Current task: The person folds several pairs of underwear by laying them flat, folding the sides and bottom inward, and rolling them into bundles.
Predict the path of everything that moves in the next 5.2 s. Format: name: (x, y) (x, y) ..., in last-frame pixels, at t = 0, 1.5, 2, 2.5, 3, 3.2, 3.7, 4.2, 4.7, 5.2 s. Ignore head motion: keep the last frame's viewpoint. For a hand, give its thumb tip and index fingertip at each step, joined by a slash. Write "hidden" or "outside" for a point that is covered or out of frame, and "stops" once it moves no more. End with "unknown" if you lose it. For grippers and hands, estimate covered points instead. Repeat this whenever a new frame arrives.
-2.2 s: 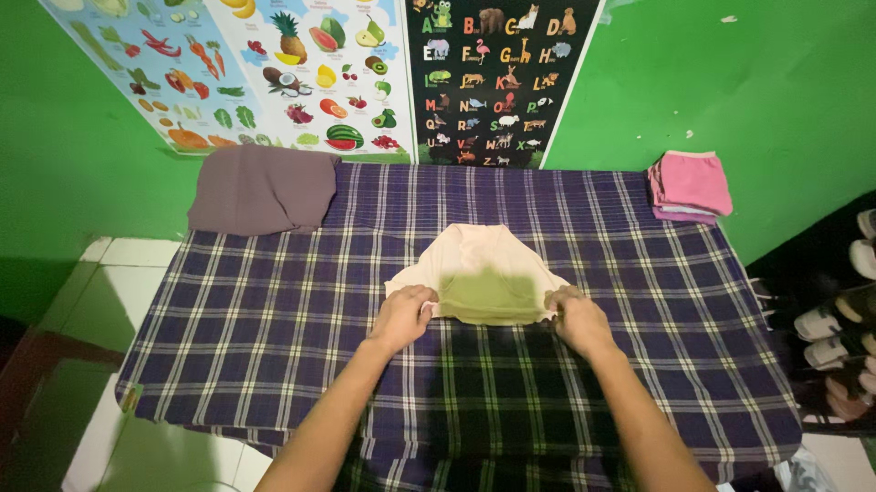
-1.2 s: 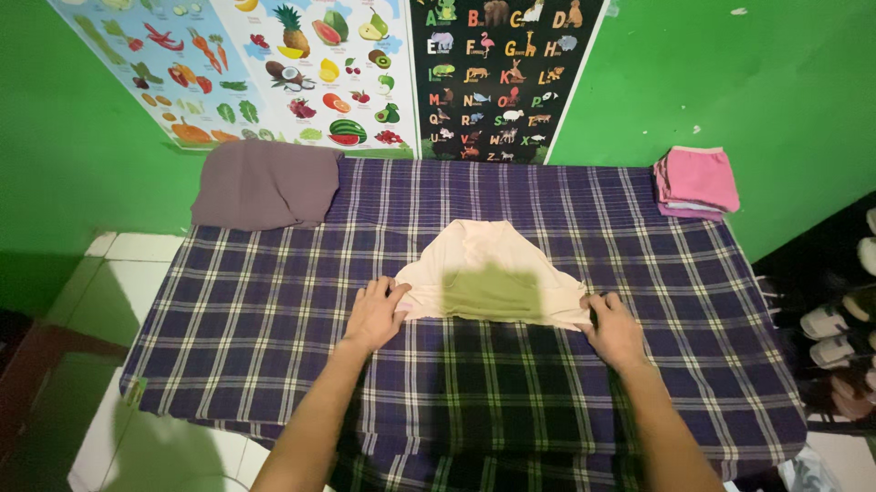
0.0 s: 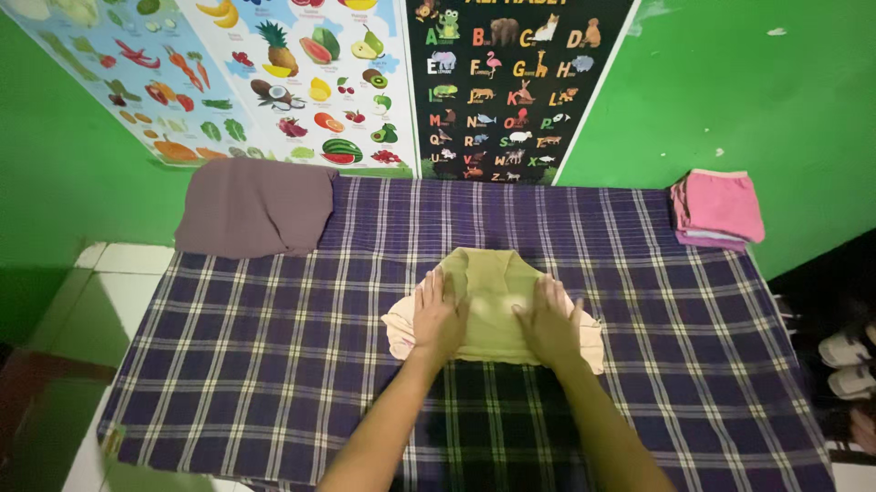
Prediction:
pale peach underwear: (491, 310) (490, 317) (492, 319) (489, 323) (492, 324) (490, 322) (504, 310) (506, 300) (505, 301) (485, 303)
left hand: (466, 301)/(450, 275) (400, 342)/(371, 328) (383, 357)/(383, 349) (382, 374)/(374, 374) (387, 347)/(375, 347) (396, 338)/(389, 338) (437, 308)/(451, 315) (488, 321)/(477, 291) (513, 342)/(501, 306) (508, 332)/(496, 301)
right hand: (514, 309)/(538, 278) (420, 323)/(421, 289) (408, 334)/(407, 307) (414, 343)/(407, 314) (409, 342)/(412, 305) (416, 336)/(422, 303) (456, 310)/(454, 315) (508, 318)/(512, 308) (552, 330)/(607, 320) (516, 312)/(520, 309)

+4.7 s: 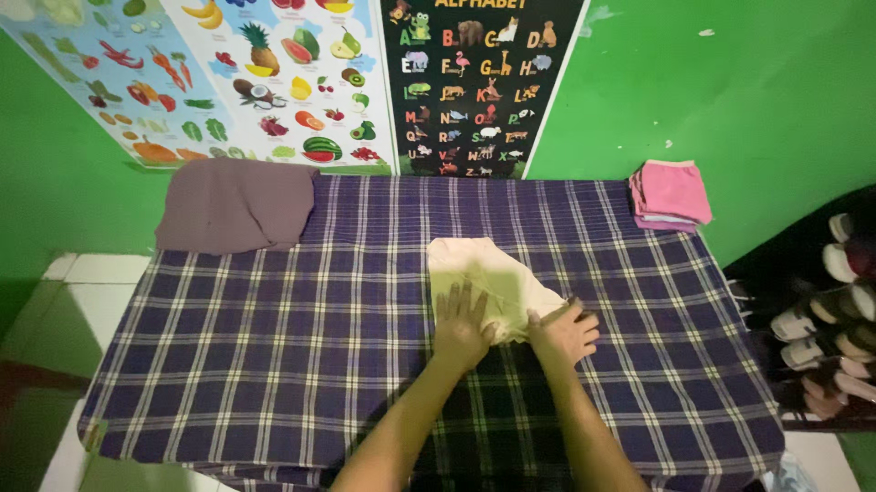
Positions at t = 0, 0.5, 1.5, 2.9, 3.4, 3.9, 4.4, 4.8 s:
pale peach underwear: (486, 290) (466, 292) (460, 291) (470, 314) (466, 299) (471, 300) (470, 299) (496, 302)
left hand: (495, 328)/(482, 294) (490, 318)/(478, 290) (443, 306)/(437, 297) (463, 302)/(449, 289) (454, 290)/(449, 287) (462, 304)/(454, 273) (439, 292)/(435, 289) (466, 282)/(482, 290)
right hand: (531, 315)/(582, 303) (496, 298)/(500, 295) (463, 332)/(469, 322) (489, 299)/(495, 298) (476, 306)/(477, 293) (474, 315)/(494, 285) (489, 297)/(495, 298) (526, 296)/(504, 294)

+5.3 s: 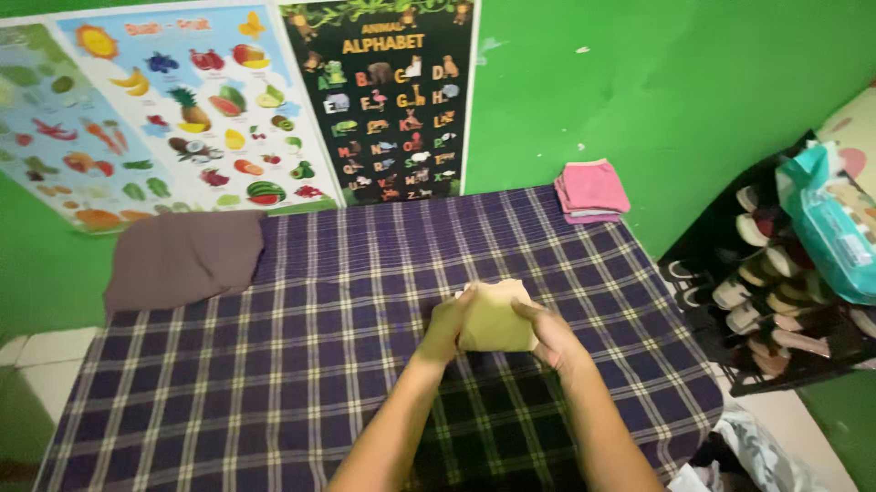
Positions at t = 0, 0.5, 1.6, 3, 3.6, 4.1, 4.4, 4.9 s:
pale peach underwear: (495, 317) (564, 268) (604, 168) (591, 175) stops
left hand: (469, 287)/(486, 293) (538, 250)/(547, 252) (594, 184)/(596, 167) (632, 312)/(634, 294) (733, 411)/(739, 401) (736, 444)/(741, 435) (721, 453)/(711, 436) (721, 436)/(718, 434)
right hand: (516, 300)/(503, 301) (586, 262)/(577, 256) (599, 197)/(604, 165) (644, 315)/(662, 294) (764, 430)/(773, 423) (679, 470)/(683, 464) (661, 487)/(676, 480) (699, 467)/(697, 460)

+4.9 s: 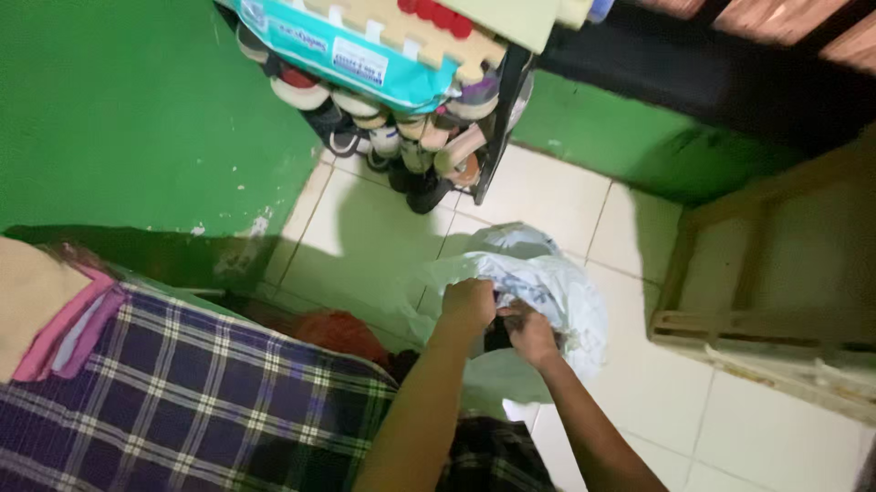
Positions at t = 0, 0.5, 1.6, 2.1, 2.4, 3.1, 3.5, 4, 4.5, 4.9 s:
light blue boxer briefs with peach waistband: (506, 314) (500, 323) outside outside outside outside outside outside outside outside
left hand: (491, 295)/(489, 292) (500, 292)/(493, 287) outside outside outside outside outside outside outside outside
right hand: (505, 324)/(500, 317) (521, 285)/(518, 257) outside outside outside outside outside outside outside outside

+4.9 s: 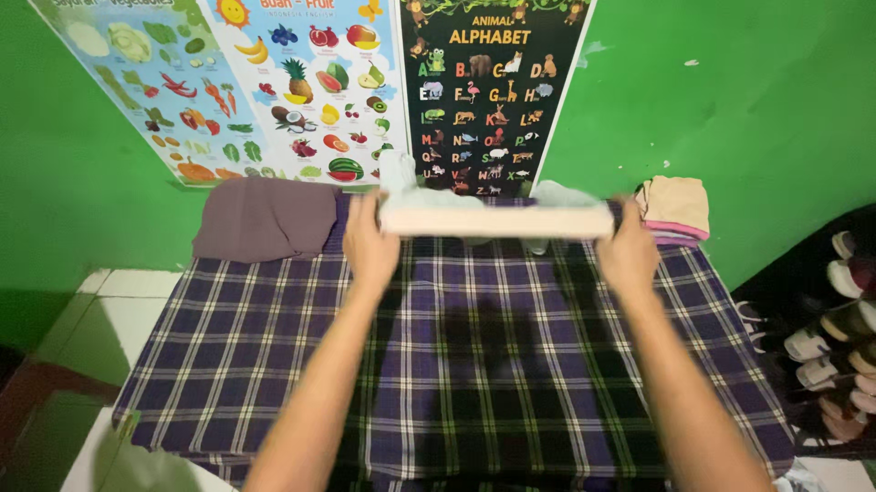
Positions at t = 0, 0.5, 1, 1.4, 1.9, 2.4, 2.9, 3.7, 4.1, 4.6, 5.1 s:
light blue boxer briefs with peach waistband: (493, 212) (480, 304) (481, 278) (442, 226) (493, 311) (490, 308) (493, 309) (492, 312) (492, 316) (493, 321) (485, 277)
left hand: (388, 219)/(382, 196) (400, 337)/(388, 301) (391, 271)/(382, 258) (476, 164)/(474, 135) (482, 363)/(465, 346) (438, 350)/(449, 330) (440, 365)/(452, 352) (414, 353)/(424, 334) (417, 354)/(422, 345) (429, 380)/(427, 355) (406, 259)/(410, 253)
right hand: (603, 226)/(619, 199) (553, 344)/(575, 298) (568, 291)/(571, 274) (466, 324)/(465, 313) (527, 357)/(536, 331) (557, 323)/(557, 317) (562, 347)/(566, 336) (567, 352)/(575, 329) (560, 360)/(558, 355) (571, 385)/(562, 367) (584, 276)/(581, 278)

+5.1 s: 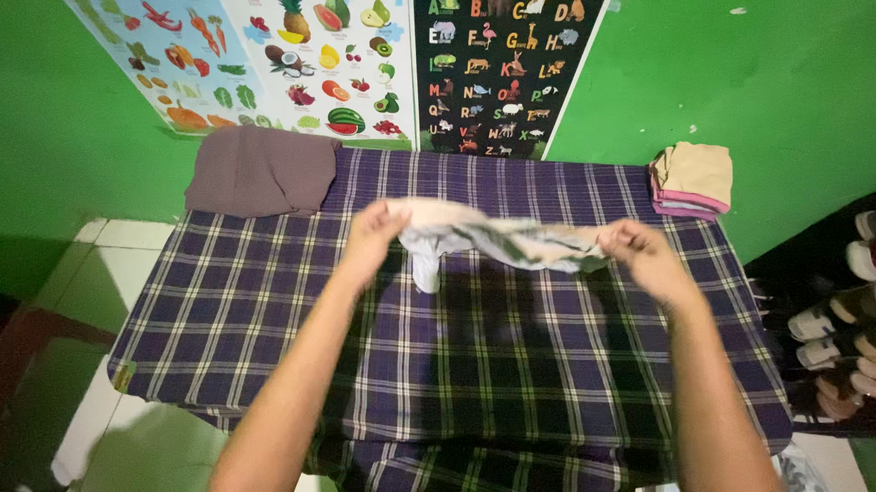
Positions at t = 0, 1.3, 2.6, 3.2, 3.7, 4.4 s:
light blue boxer briefs with peach waistband: (493, 241) (497, 281) (493, 291) (488, 295) (482, 293) (476, 290)
left hand: (408, 217)/(413, 211) (420, 306)/(405, 313) (470, 255)/(466, 230) (415, 273)/(406, 267) (404, 253)/(394, 255) (383, 251)/(367, 256)
right hand: (602, 245)/(598, 247) (590, 312)/(589, 313) (481, 247)/(477, 231) (484, 243)/(490, 237) (490, 235)/(499, 234) (474, 226)/(487, 222)

